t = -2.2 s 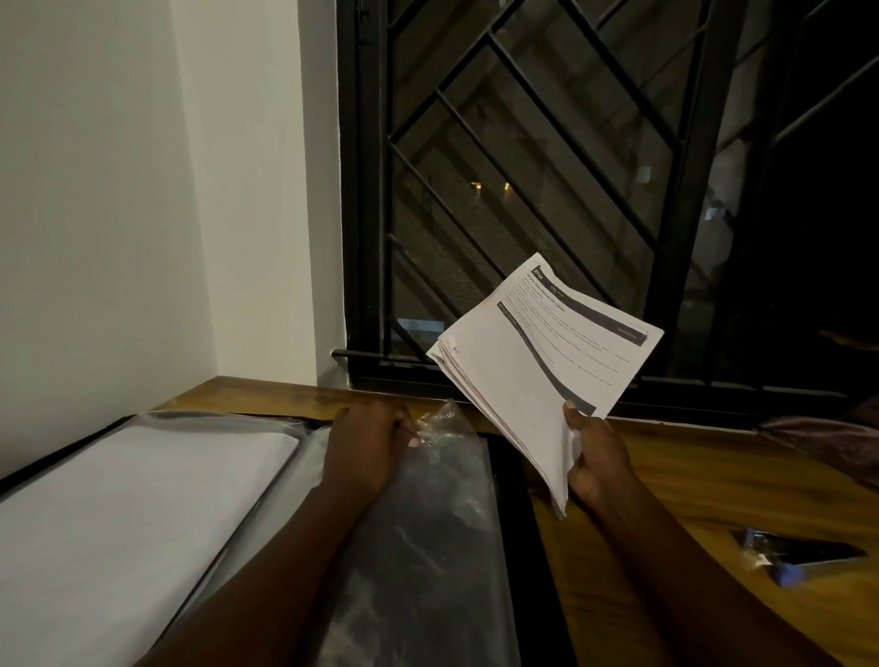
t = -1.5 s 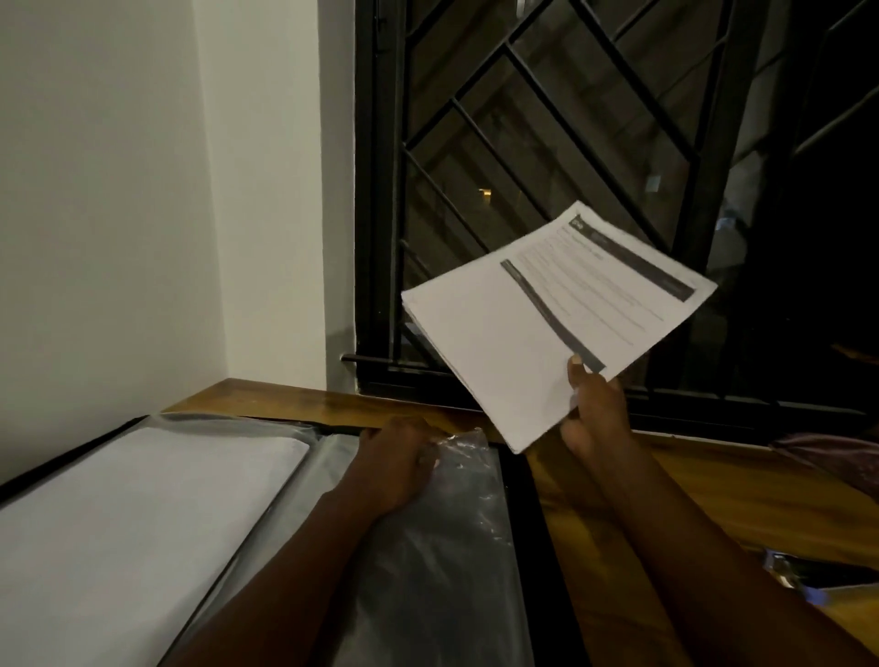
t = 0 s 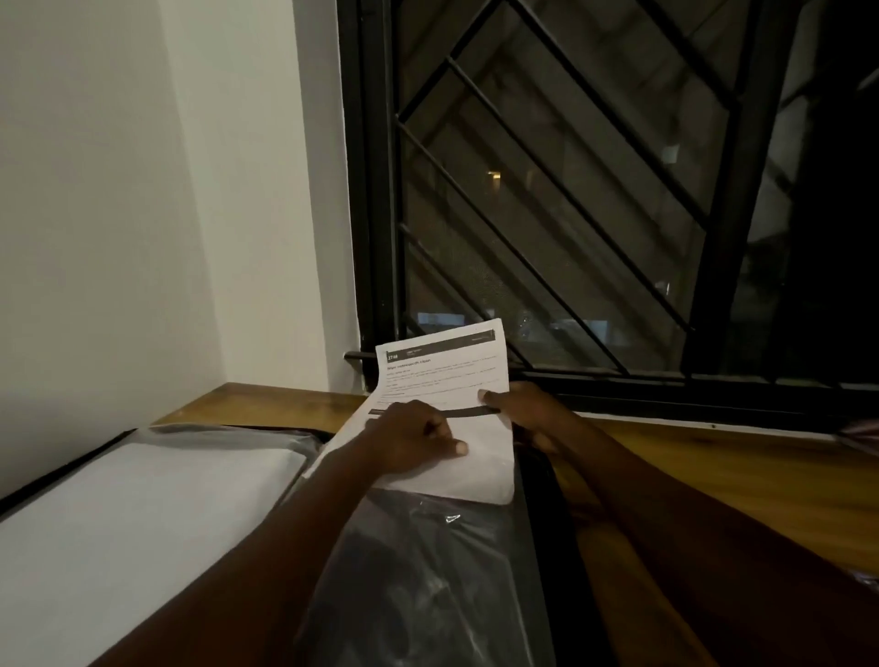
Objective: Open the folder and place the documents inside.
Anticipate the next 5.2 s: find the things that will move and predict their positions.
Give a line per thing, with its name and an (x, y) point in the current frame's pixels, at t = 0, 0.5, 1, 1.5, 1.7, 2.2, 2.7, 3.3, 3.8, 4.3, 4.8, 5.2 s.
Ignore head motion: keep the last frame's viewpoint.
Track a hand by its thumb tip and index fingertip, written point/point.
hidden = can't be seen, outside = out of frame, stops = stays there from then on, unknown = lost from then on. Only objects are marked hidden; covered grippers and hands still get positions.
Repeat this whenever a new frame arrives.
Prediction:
stack of printed documents: (437, 413) (422, 449) (431, 474) (444, 511) (440, 517) (435, 565) (434, 575) (372, 638) (112, 582) (18, 638) (45, 633) (92, 620)
black zip folder with plastic sleeves: (254, 550) (260, 547) (257, 549) (263, 548) (263, 547) (258, 557) (269, 555) (207, 658) outside (230, 637) (254, 630) (310, 625)
left hand: (468, 449)/(447, 452) (474, 428)/(468, 434) (483, 432)/(473, 436) (494, 430)/(488, 434) (493, 428)/(485, 433) (484, 427)/(483, 431) (471, 413)/(475, 426) (365, 441)/(338, 391) (105, 395)/(147, 394) outside outside (33, 591)/(0, 547)
right hand: (480, 396)/(478, 394) (501, 423)/(490, 416) (501, 407)/(501, 372) (486, 412)/(479, 398) (484, 383)/(469, 377) (482, 422)/(480, 437) (487, 411)/(481, 422) (447, 533)/(443, 496) (158, 325)/(204, 363) (37, 558)/(135, 496) (69, 555)/(130, 510) (148, 580)/(201, 523)

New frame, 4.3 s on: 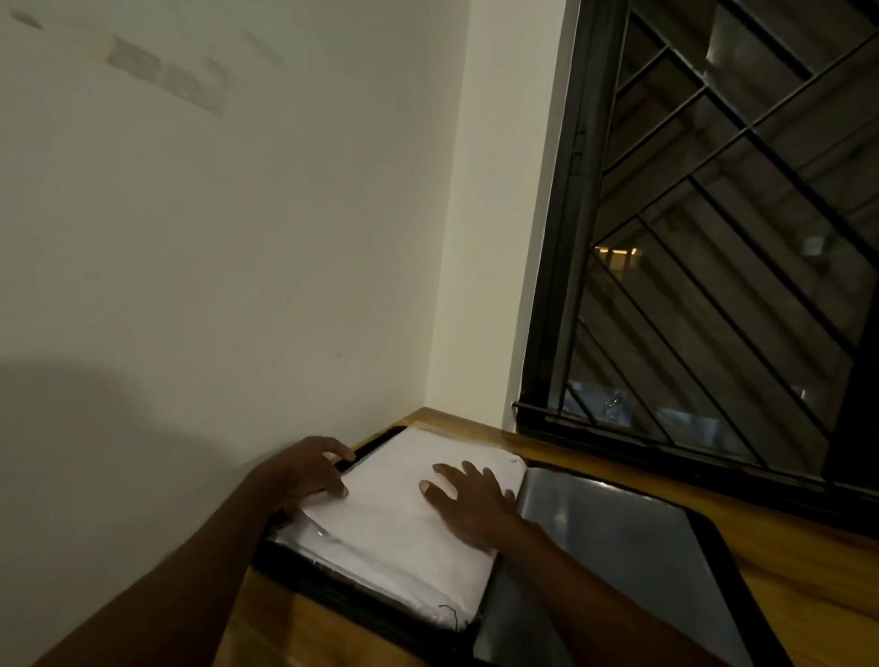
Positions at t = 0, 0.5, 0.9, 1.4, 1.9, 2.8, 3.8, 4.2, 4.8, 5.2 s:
stack of printed documents: (405, 520) (412, 522) (433, 523) (471, 489) (654, 535) hidden hidden hidden hidden hidden
black zip folder with plastic sleeves: (501, 557) (501, 564) (533, 572) (552, 560) (695, 599) (668, 597) (705, 595) (699, 596) (673, 583) (666, 589)
left hand: (339, 510)/(349, 474) (372, 488)/(342, 468) (398, 501)/(362, 475) (464, 380)/(434, 376) (741, 325)/(670, 352) (748, 607)/(728, 583) (727, 578)/(710, 548) (724, 579)/(708, 549) (770, 589)/(717, 538) (768, 594)/(732, 551)
right hand: (422, 479)/(436, 464) (434, 483)/(442, 471) (463, 510)/(472, 490) (501, 441)/(500, 443) (699, 341)/(641, 360) (792, 605)/(801, 595) outside outside outside (817, 618)/(805, 615)

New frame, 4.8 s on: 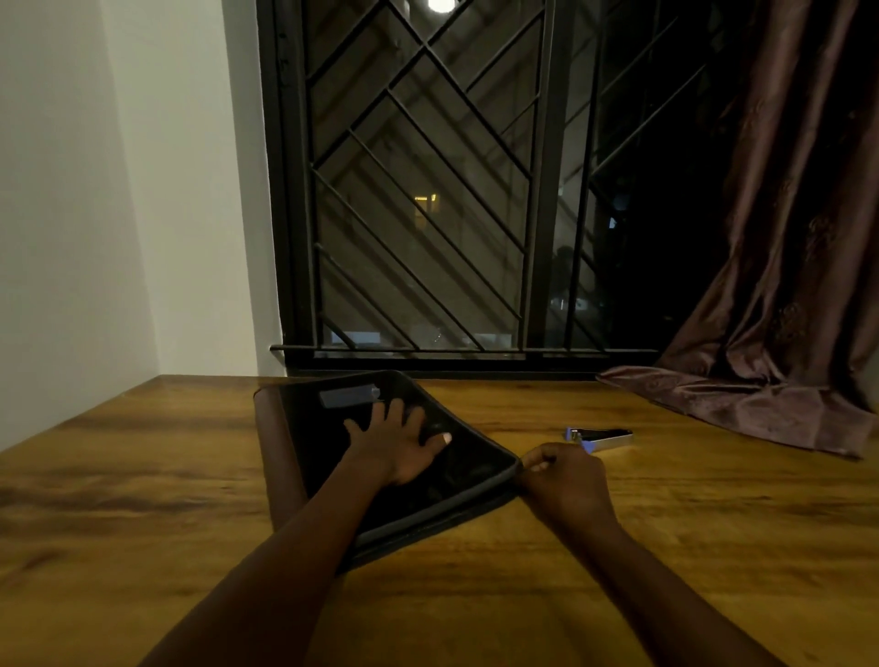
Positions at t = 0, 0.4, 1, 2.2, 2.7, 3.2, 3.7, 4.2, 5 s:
black zip folder with plastic sleeves: (378, 457) (382, 464) (383, 482) (370, 469) (363, 468) (358, 479) (390, 479) (378, 474) (215, 465)
left hand: (447, 433)/(423, 410) (446, 438)/(434, 416) (406, 408)/(399, 402) (384, 413)/(377, 400) (375, 406)/(377, 389) (365, 421)/(361, 397) (374, 414)/(361, 398) (395, 453)/(362, 423) (210, 457)/(205, 449)
right hand: (510, 473)/(513, 476) (483, 443)/(474, 444) (455, 427)/(450, 422) (365, 377)/(357, 383) (293, 384)/(287, 395) (278, 384)/(263, 386) (409, 361)/(414, 350) (434, 425)/(448, 422) (247, 458)/(293, 424)

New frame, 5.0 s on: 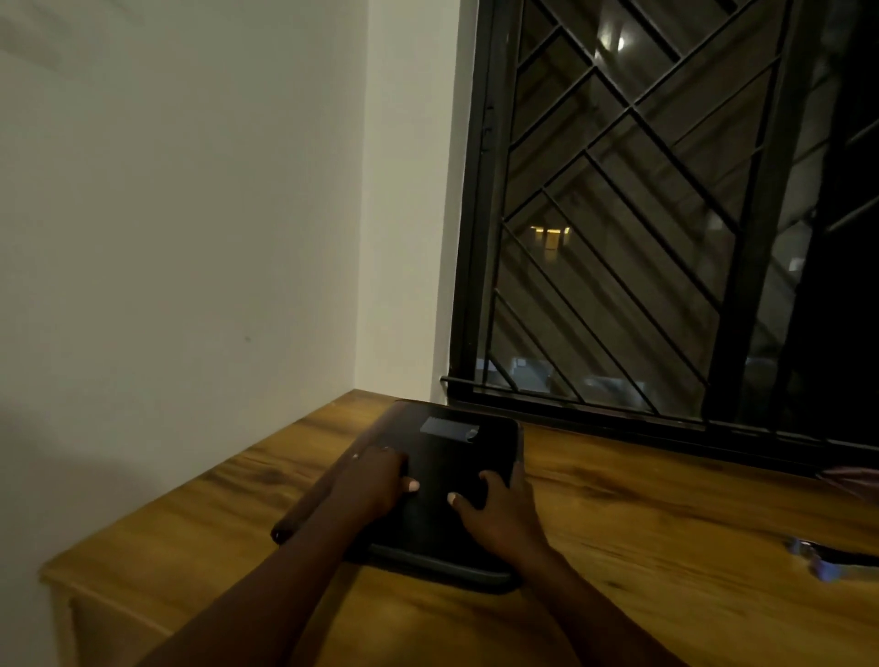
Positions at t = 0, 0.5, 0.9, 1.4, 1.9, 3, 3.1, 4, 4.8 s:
black zip folder with plastic sleeves: (419, 488) (364, 457) (347, 446) (343, 446) (330, 446) stops
small blue and metal stapler: (835, 561) (835, 561) (835, 561) (835, 561) (835, 561) (670, 514) (621, 495) (449, 436) (444, 439)
left hand: (416, 481)/(408, 471) (349, 446)/(348, 439) (329, 436)/(333, 427) (325, 435)/(329, 424) (514, 426)/(495, 407) (652, 470)/(632, 443) (609, 455)/(591, 434) (429, 406)/(430, 405) (429, 406)/(430, 427)
right hand: (450, 490)/(482, 464) (391, 454)/(418, 436) (373, 441)/(397, 426) (370, 440)/(391, 425) (520, 454)/(540, 429) (658, 512)/(675, 504) (616, 500)/(627, 487) (428, 448)/(449, 418) (432, 446)/(448, 423)

